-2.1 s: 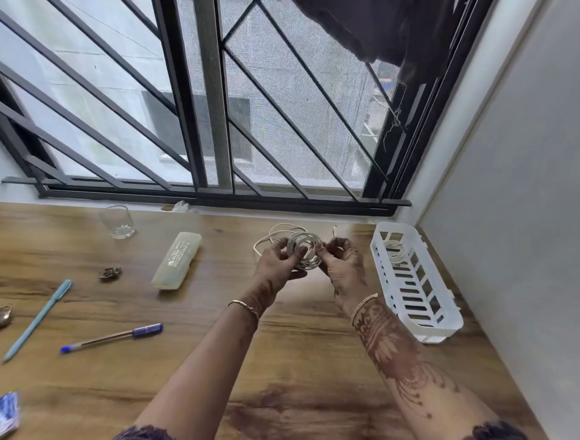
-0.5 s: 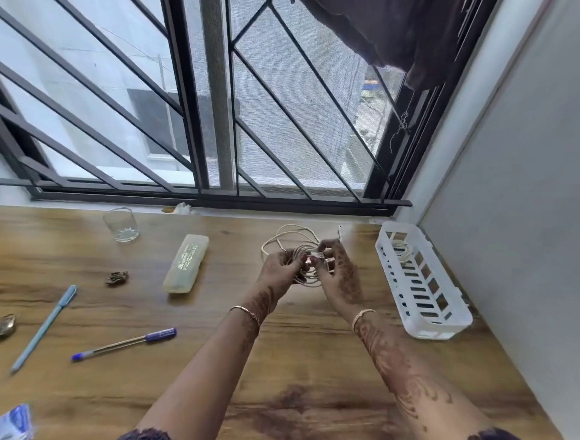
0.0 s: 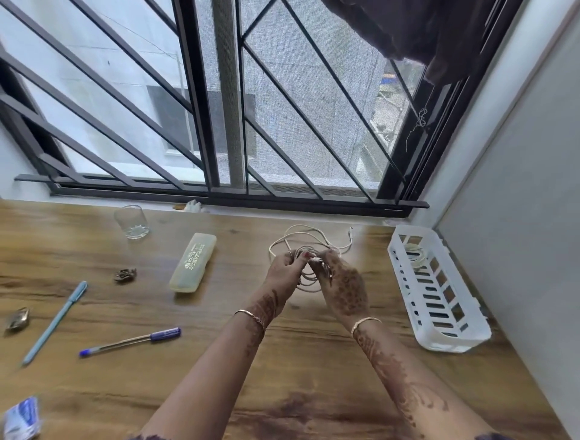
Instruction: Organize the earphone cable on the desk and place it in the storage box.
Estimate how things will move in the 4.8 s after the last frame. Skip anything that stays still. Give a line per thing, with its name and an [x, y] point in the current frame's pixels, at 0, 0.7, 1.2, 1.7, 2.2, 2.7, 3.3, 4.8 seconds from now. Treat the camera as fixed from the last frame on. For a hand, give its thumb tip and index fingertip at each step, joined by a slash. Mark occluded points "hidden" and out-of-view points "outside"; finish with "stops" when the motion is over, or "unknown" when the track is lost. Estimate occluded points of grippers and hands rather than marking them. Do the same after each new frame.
grey-white coiled cable: [308, 268] [310, 262] [309, 266] [310, 263] [311, 264] [308, 261] [316, 259] [412, 264]
left hand: [306, 253]/[314, 258] [304, 250]/[307, 247] [301, 249]/[305, 248] [302, 246]/[303, 249] [297, 244]/[312, 255] [290, 247]/[307, 254] [297, 251]/[312, 257] [396, 244]/[399, 258]

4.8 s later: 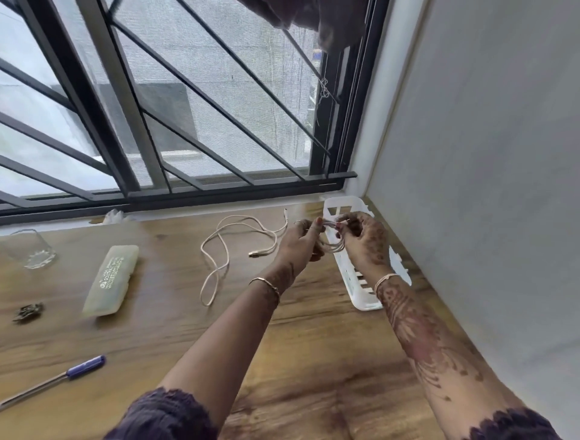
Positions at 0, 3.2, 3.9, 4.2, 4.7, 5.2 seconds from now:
grey-white coiled cable: [331, 236] [351, 251] stops
cream-white cable: [234, 245] [221, 285] [256, 265] [261, 239] [216, 231] [223, 232]
left hand: [319, 218]/[324, 232] [217, 195]/[236, 193] [224, 217]/[237, 227] [218, 211]/[232, 221] [195, 186]/[208, 189] [212, 216]/[223, 232]
right hand: [342, 223]/[340, 219] [234, 230]/[223, 237] [229, 217]/[233, 224] [222, 199]/[233, 210] [220, 237]/[217, 242] [222, 224]/[226, 238]

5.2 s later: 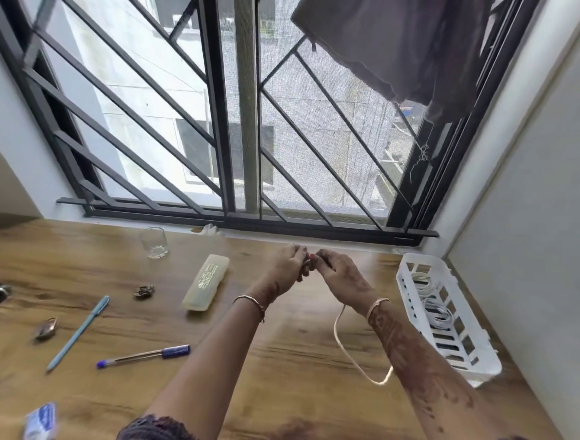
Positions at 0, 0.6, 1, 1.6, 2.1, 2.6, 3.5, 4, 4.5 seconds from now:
cream-white cable: [310, 264] [307, 265] [300, 263] [306, 279] [302, 273] [290, 254] [304, 267] [291, 250] [302, 267]
left hand: [301, 248]/[309, 264] [300, 241]/[308, 253] [291, 239]/[307, 243] [300, 256]/[305, 268] [300, 254]/[309, 280] [279, 231]/[297, 237] [297, 237]/[310, 262] [281, 224]/[299, 235] [302, 247]/[305, 278]
right hand: [310, 256]/[310, 270] [312, 253]/[308, 259] [297, 286]/[298, 294] [308, 287]/[307, 290] [317, 260]/[310, 264] [296, 272]/[299, 287] [305, 241]/[312, 245] [301, 268]/[300, 275] [299, 271]/[299, 277]

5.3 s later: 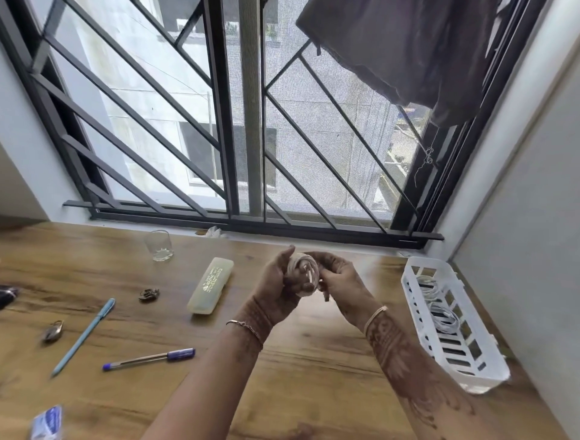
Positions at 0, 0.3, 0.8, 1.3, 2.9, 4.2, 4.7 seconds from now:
cream-white cable: [304, 273] [296, 272] [287, 272] [290, 280] [303, 278] [282, 290] [292, 291]
left hand: [300, 246]/[316, 266] [290, 251]/[309, 268] [276, 254]/[285, 264] [284, 262]/[284, 273] [304, 266]/[303, 273] [276, 273]/[276, 280] [284, 275]/[290, 279]
right hand: [312, 265]/[301, 261] [307, 273]/[298, 267] [299, 285]/[293, 285] [305, 270]/[299, 279] [311, 282]/[320, 277] [309, 291]/[307, 285] [317, 299]/[311, 293]

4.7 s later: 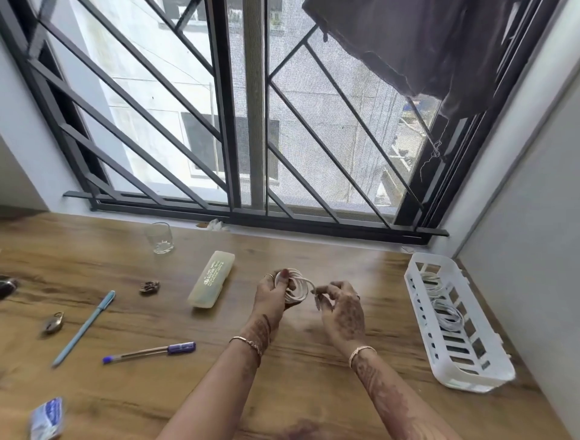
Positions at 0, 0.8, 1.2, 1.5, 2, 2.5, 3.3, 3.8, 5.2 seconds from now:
cream-white cable: [294, 286] [306, 285] [310, 281] [312, 282] [318, 279] [319, 282] [318, 286] [315, 281] [313, 285]
left hand: [286, 270]/[292, 273] [303, 270]/[308, 273] [309, 269]/[310, 268] [311, 274]/[310, 275] [316, 273]/[314, 279] [319, 279]/[313, 284] [318, 285]/[312, 282] [308, 281]/[310, 283] [309, 282]/[306, 284]
right hand: [320, 295]/[313, 289] [308, 281]/[310, 284] [315, 279]/[312, 279] [318, 279]/[319, 276] [322, 274]/[329, 269] [322, 278]/[336, 274] [319, 281]/[325, 278] [321, 282]/[332, 273] [335, 286]/[339, 285]

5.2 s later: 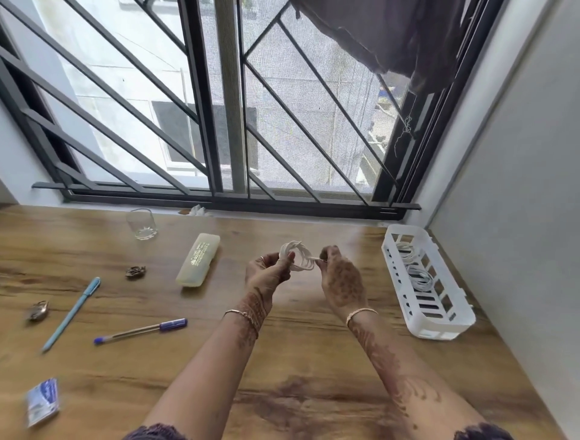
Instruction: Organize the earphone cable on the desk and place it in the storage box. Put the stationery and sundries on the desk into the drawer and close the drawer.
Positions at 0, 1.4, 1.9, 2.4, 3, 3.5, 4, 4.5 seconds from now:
cream-white cable: [297, 256] [438, 303] [436, 304] [436, 304] hidden hidden hidden hidden
left hand: [294, 255]/[291, 258] [418, 282]/[399, 274] [413, 278]/[398, 274] [346, 285]/[345, 279] [223, 409]/[234, 395] outside outside outside
right hand: [317, 257]/[321, 256] [438, 288]/[437, 283] unknown

